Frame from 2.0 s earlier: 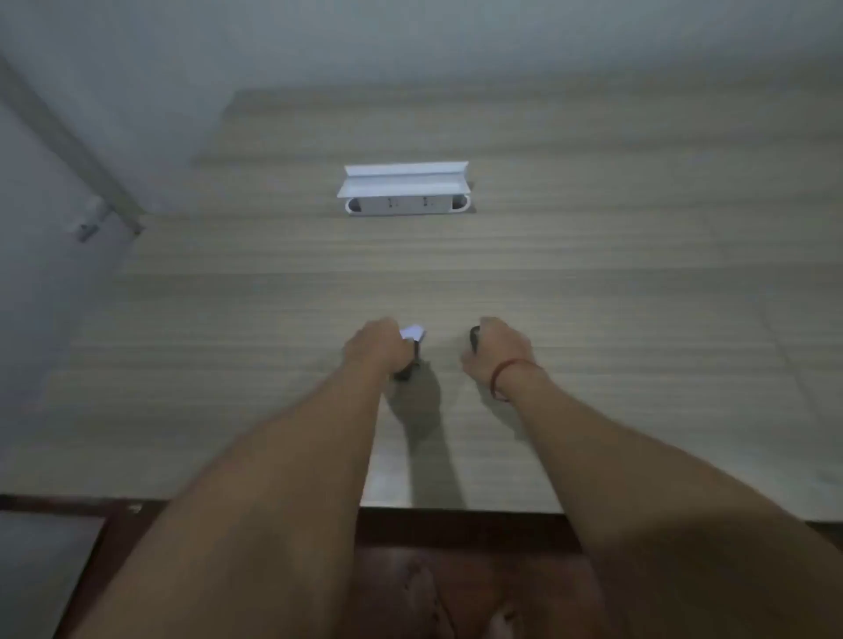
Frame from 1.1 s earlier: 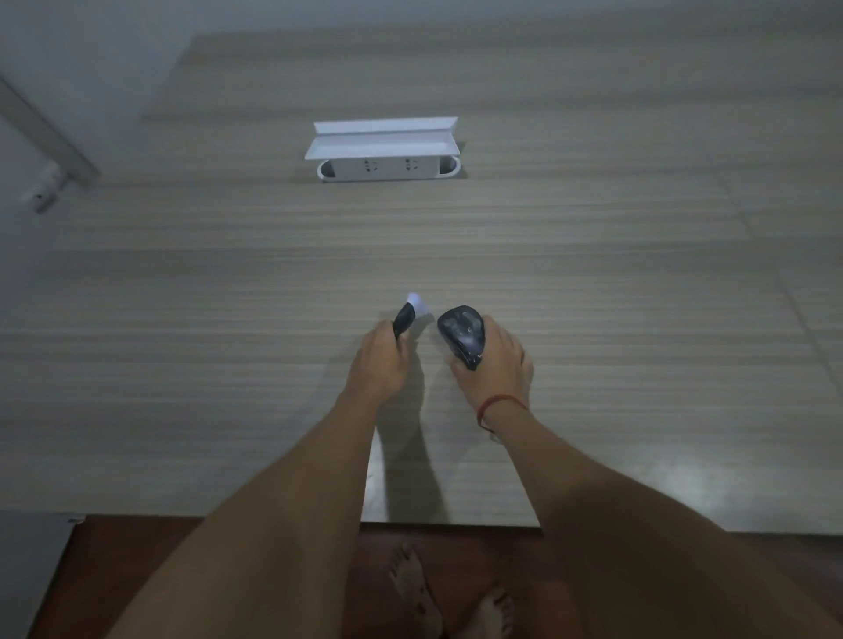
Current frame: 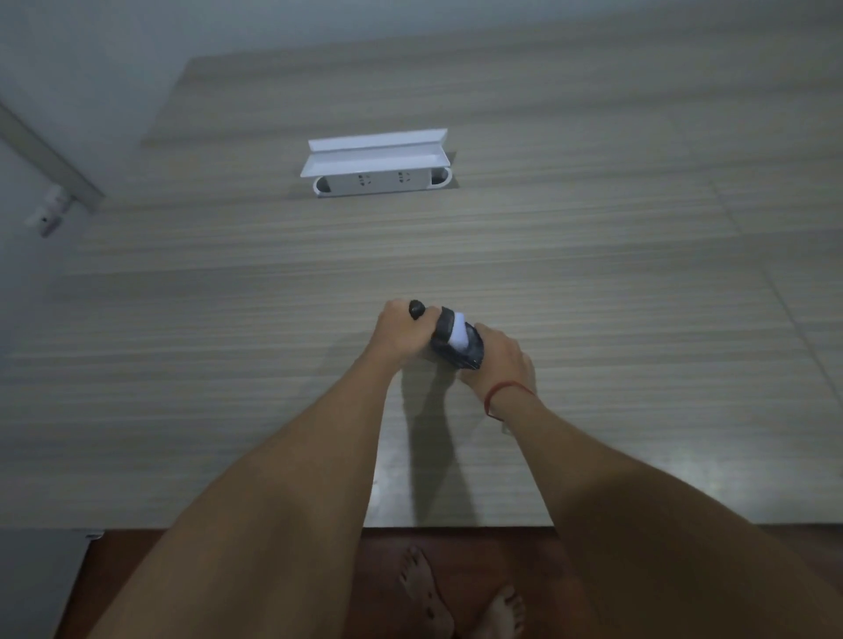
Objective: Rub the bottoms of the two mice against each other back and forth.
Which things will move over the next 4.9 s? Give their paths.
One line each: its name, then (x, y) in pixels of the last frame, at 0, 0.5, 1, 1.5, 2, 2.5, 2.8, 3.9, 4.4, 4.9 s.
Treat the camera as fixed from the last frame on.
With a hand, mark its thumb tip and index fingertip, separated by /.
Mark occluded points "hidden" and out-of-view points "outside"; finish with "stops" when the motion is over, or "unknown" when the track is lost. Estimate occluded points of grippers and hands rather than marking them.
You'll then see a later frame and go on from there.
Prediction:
black computer mouse: (465, 348) (465, 341) (469, 347) (473, 335) (471, 327) (470, 335) (471, 336) (459, 334) (456, 339) (460, 343)
small black brush with white bristles: (444, 325) (434, 315) (461, 329) (441, 318) (436, 349) (433, 328) (437, 365) (421, 310) (427, 311) (418, 326)
left hand: (436, 308)/(423, 329) (430, 294)/(419, 309) (451, 307)/(446, 326) (437, 303)/(427, 311) (423, 336)/(426, 342) (420, 317)/(422, 332) (425, 345)/(421, 362) (404, 293)/(403, 311) (409, 297)/(409, 308) (403, 308)/(399, 313)
right hand: (462, 368)/(472, 334) (456, 370)/(473, 340) (456, 366)/(477, 343) (451, 361)/(481, 341) (473, 316)/(482, 330) (468, 323)/(480, 347) (469, 323)/(481, 342) (444, 354)/(481, 327) (463, 357)/(465, 324) (477, 365)/(468, 327)

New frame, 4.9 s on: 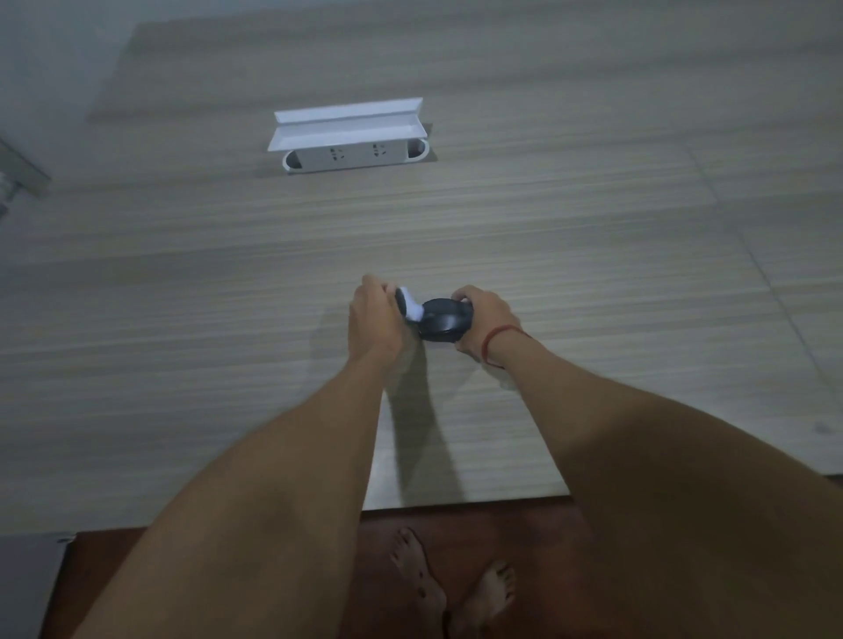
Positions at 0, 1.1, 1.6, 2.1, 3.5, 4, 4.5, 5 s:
small black brush with white bristles: (400, 303) (410, 322) (403, 318) (407, 307) (425, 324) (422, 314) (414, 283) (436, 299)
left hand: (384, 285)/(380, 290) (393, 306)/(391, 315) (384, 294)/(380, 304) (389, 291)/(391, 302) (421, 304)/(420, 310) (416, 296)/(415, 305) (402, 264)/(397, 277) (427, 278)/(426, 290)
right hand: (463, 341)/(452, 303) (460, 299)/(492, 299) (452, 301)/(480, 294) (458, 305)/(484, 290) (457, 309)/(472, 293) (456, 309)/(470, 292) (442, 335)/(460, 306) (438, 335)/(458, 305)

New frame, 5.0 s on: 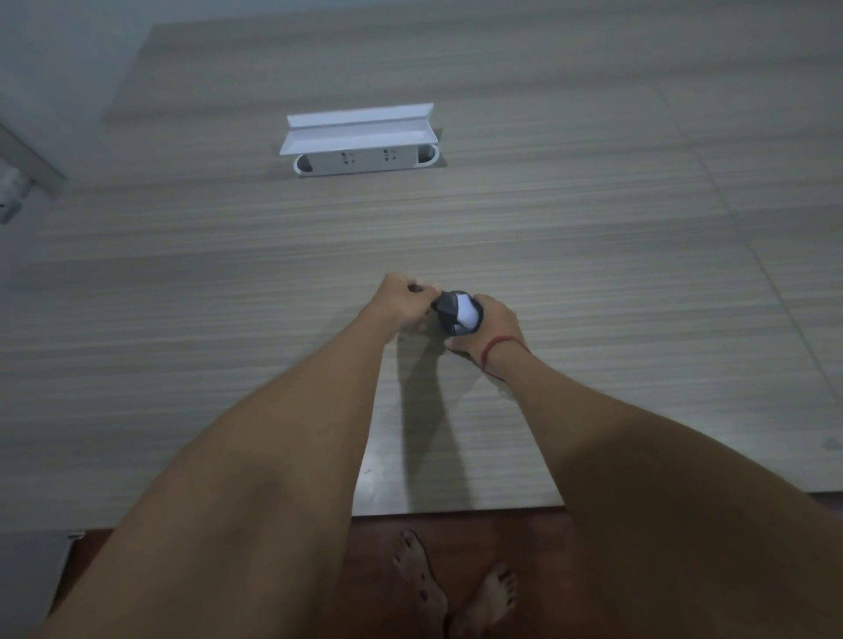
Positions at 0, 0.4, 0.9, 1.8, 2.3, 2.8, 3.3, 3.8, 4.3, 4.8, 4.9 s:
small black brush with white bristles: (445, 306) (433, 289) (432, 292) (420, 312) (407, 285) (426, 303) (436, 300) (424, 316) (414, 309) (416, 295) (429, 291)
left hand: (436, 285)/(435, 297) (420, 271)/(420, 282) (418, 269)/(413, 278) (412, 296)/(410, 307) (394, 269)/(390, 286) (418, 285)/(414, 289) (427, 284)/(423, 290) (419, 300)/(416, 310) (406, 291)/(406, 297) (406, 276)/(402, 282) (418, 275)/(414, 281)
right hand: (446, 342)/(466, 312) (447, 346)/(468, 308) (450, 355)/(480, 293) (451, 346)/(460, 316) (479, 329)/(475, 286) (486, 300)/(502, 297) (465, 307)/(482, 309) (456, 303)/(477, 306) (451, 306)/(468, 304) (430, 341)/(463, 317) (431, 341)/(462, 318)

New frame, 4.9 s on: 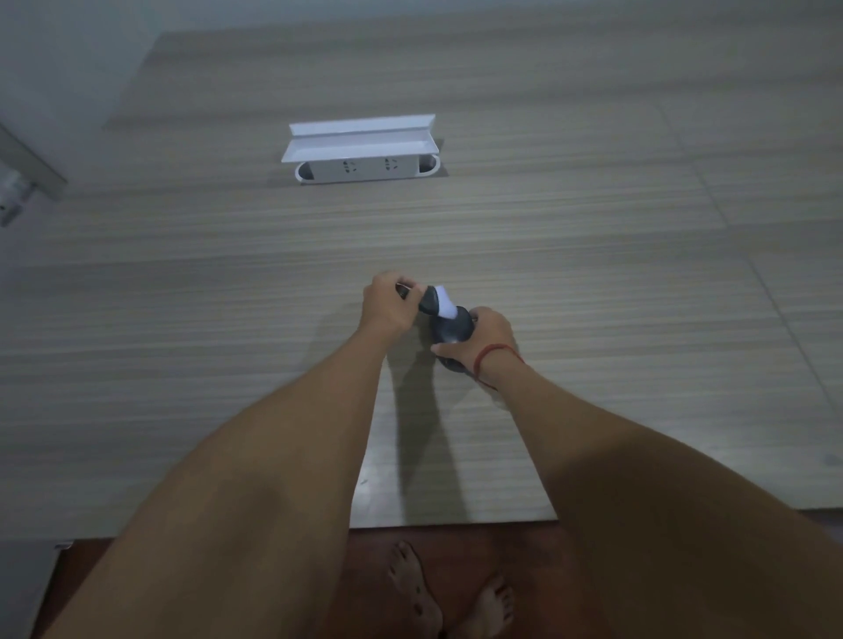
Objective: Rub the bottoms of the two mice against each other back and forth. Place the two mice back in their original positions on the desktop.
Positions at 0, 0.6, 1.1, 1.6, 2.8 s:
black computer mouse: (453, 336) (454, 332) (456, 328) (456, 327) (454, 317)
small black brush with white bristles: (428, 300) (422, 311) (420, 337) (416, 310) (394, 317)
left hand: (417, 284)/(413, 290) (413, 295)/(409, 303) (417, 320)/(415, 330) (405, 296)/(405, 303) (392, 324)/(378, 320)
right hand: (429, 350)/(461, 327) (429, 343)/(463, 324) (448, 324)/(461, 321) (451, 322)/(464, 318) (437, 332)/(469, 314)

